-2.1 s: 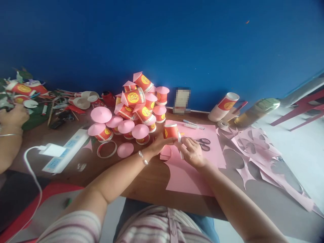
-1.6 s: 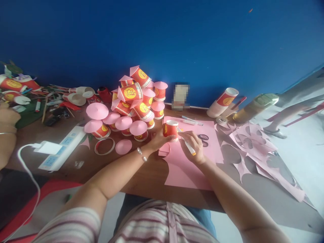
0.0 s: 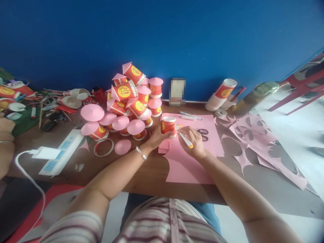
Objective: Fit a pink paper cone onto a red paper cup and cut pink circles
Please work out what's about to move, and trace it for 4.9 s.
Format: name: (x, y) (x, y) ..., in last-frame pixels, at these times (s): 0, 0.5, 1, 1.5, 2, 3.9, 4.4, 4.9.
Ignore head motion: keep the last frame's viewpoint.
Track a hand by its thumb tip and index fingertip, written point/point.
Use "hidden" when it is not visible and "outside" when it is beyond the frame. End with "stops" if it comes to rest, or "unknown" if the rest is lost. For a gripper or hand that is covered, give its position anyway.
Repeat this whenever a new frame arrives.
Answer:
white marker with yellow end: (186, 140) (187, 142) (179, 145) (178, 144) (178, 144) (184, 141) (184, 143) (183, 144)
right hand: (180, 134)/(177, 131) (179, 136)/(176, 135) (177, 140)/(170, 136) (176, 140)/(170, 138) (175, 140)/(171, 138) (178, 136)/(175, 134) (179, 136)/(175, 134) (177, 138)/(173, 136)

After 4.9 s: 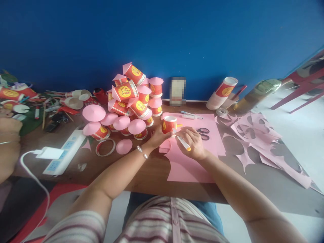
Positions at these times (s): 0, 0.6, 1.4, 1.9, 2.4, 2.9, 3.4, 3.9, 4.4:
white marker with yellow end: (183, 142) (179, 144) (183, 141) (184, 140) (187, 137) (188, 129) (186, 129) (184, 131) (182, 132)
right hand: (177, 137)/(174, 135) (176, 138)/(171, 137) (179, 135)/(174, 134) (180, 134)/(175, 132) (183, 132)/(178, 129) (185, 127)/(182, 123) (182, 128)/(180, 125) (181, 130)/(177, 127) (179, 132)/(176, 127)

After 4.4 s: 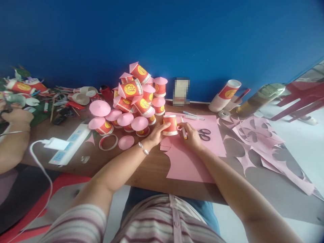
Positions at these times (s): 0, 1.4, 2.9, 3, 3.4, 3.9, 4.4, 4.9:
white marker with yellow end: (184, 131) (182, 129) (185, 122) (186, 122) (187, 120) (186, 120) (187, 119) (187, 122)
left hand: (170, 123)/(173, 121) (168, 120)/(173, 120) (172, 124)/(174, 120) (172, 125)/(174, 121) (174, 126)/(171, 112) (166, 122)/(169, 112) (165, 119)/(167, 115) (164, 121)/(164, 117)
right hand: (180, 131)/(178, 126) (180, 132)/(177, 129) (185, 125)/(183, 124) (185, 125)/(183, 124) (187, 125)/(185, 121) stops

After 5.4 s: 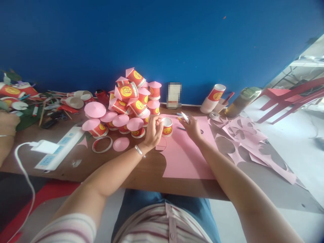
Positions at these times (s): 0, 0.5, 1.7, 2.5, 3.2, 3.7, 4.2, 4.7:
white marker with yellow end: (185, 117) (185, 133) (190, 135) (191, 138) (192, 134) (187, 132) (183, 128) (186, 129)
yellow marker cap: (182, 119) (177, 137) (178, 132) (179, 136) (183, 132) (179, 130) hidden hidden
left hand: (162, 123)/(162, 120) (178, 139)/(180, 135) (180, 134)/(175, 134) (180, 138)/(176, 137) (180, 141)/(176, 130) (172, 130)/(163, 115) (175, 135)/(172, 125) (175, 135)/(171, 125)
right hand: (179, 118)/(180, 121) (177, 139)/(183, 143) (191, 134)/(191, 138) (187, 138)/(185, 139) (190, 134)/(187, 134) (186, 132)/(185, 133) (179, 127)/(181, 128) (192, 119)/(190, 116)

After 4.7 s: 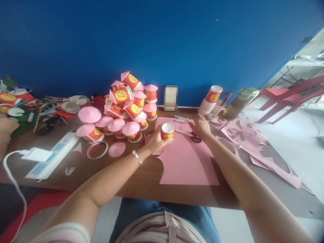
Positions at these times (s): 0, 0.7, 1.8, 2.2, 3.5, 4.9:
white marker with green end: (184, 119) (184, 119) (182, 122) (183, 120) (190, 132) (185, 156)
right hand: (190, 122)/(188, 119) (191, 122)/(188, 121) (181, 122)/(180, 122) (186, 118)/(186, 122) (183, 129)/(184, 132) (176, 150)/(172, 149)

